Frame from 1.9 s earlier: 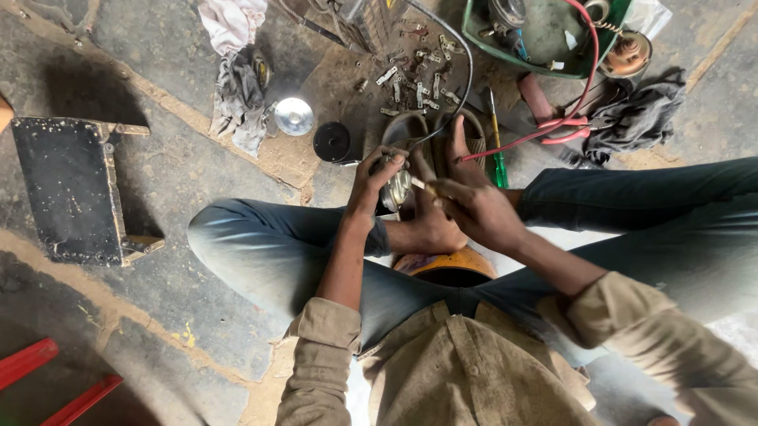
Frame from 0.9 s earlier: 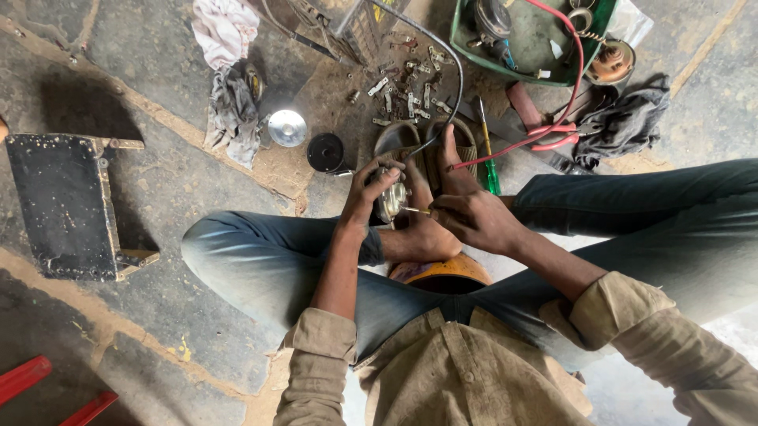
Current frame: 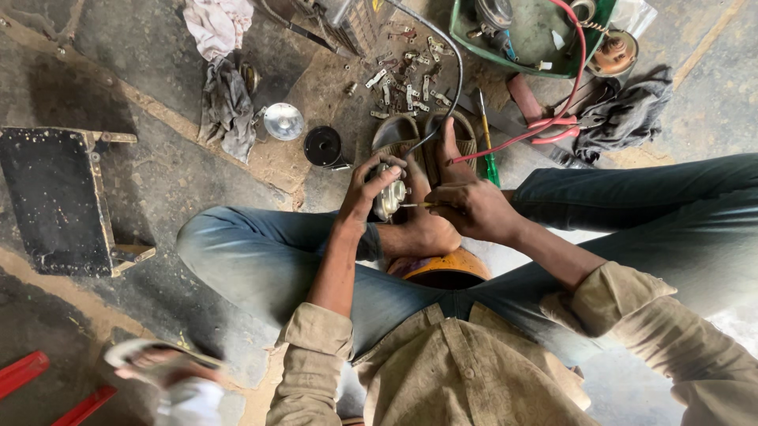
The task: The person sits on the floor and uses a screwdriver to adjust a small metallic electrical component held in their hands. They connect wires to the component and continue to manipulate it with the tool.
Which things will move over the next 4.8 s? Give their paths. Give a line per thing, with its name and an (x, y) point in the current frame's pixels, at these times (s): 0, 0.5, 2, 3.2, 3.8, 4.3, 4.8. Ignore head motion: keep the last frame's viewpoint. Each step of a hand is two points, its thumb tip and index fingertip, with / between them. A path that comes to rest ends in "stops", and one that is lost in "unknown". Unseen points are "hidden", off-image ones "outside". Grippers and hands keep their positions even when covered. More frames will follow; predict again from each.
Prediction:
round metallic electrical component: (388, 198) (388, 197) (401, 192) (406, 194) stops
yellow-handled screwdriver: (426, 205) (424, 203) (469, 145) (450, 148) stops
left hand: (395, 173)/(401, 169) (393, 171)/(401, 168) (400, 160)/(407, 163) (409, 164)/(413, 167) stops
right hand: (437, 214)/(429, 203) (438, 211)/(431, 199) (435, 158)/(438, 156) (419, 163)/(421, 159) (420, 163)/(423, 160) stops

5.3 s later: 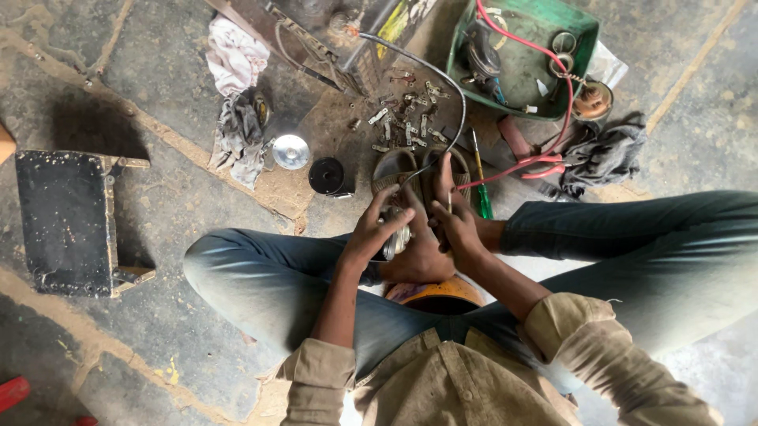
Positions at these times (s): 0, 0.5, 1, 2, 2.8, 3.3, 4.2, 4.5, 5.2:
round metallic electrical component: (397, 237) (386, 217) (399, 220) (403, 215) (395, 217) stops
yellow-handled screwdriver: (450, 202) (478, 153) (487, 199) stops
left hand: (410, 211)/(398, 186) (375, 190)/(385, 185) (395, 192)/(403, 188) (395, 191)/(405, 186) (381, 189)/(399, 185) stops
right hand: (436, 201)/(436, 214) (462, 191)/(476, 177) (420, 223)/(423, 209) (419, 204)/(429, 208) (413, 218)/(417, 205) (417, 219)/(415, 203) (422, 211)/(421, 200) (417, 215)/(419, 205) (418, 214)/(411, 200)

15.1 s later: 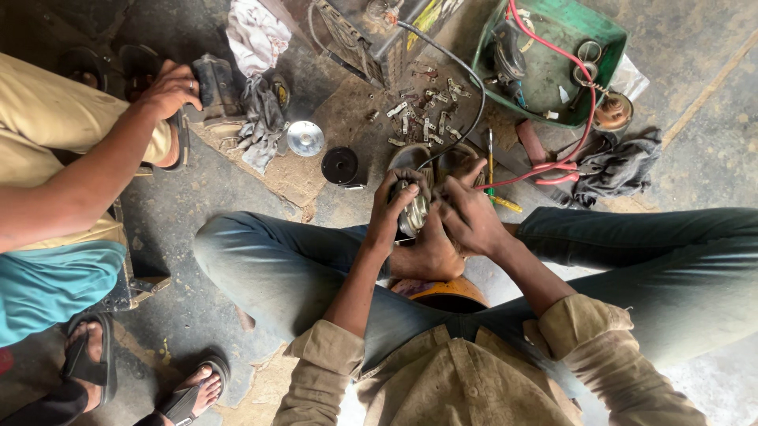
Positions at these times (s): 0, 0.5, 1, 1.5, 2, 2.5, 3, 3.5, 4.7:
round metallic electrical component: (413, 211) (411, 210) (411, 200) (435, 132) hidden hidden hidden hidden hidden
left hand: (414, 189)/(420, 181) (409, 187)/(417, 180) (401, 182)/(409, 170) (399, 173)/(415, 158) (432, 171)/(435, 168) (438, 178)/(438, 167) (493, 282)/(483, 231) (457, 285)/(461, 241) (471, 263)/(508, 273)
right hand: (439, 207)/(444, 198) (431, 210)/(437, 199) (419, 215)/(424, 178) (433, 165)/(460, 110) unknown

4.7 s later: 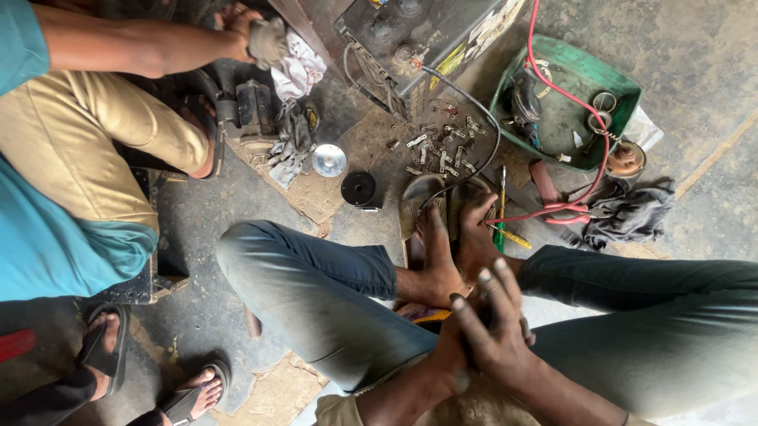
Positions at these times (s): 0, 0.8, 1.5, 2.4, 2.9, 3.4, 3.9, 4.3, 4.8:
left hand: (475, 293)/(512, 307) (481, 272)/(480, 246) (491, 317)/(516, 266) (506, 313)/(504, 274) (448, 259)/(444, 232) (472, 373)/(477, 348) (442, 233)/(442, 224) (432, 213)/(434, 216) (447, 218)/(445, 218)
right hand: (459, 313)/(455, 297) (478, 281)/(460, 272) (476, 289)/(473, 270) (469, 367)/(483, 329) (448, 321)/(446, 246) (459, 391)/(413, 303) (484, 174)/(489, 154) (514, 104)/(535, 90) (501, 119)/(526, 93)

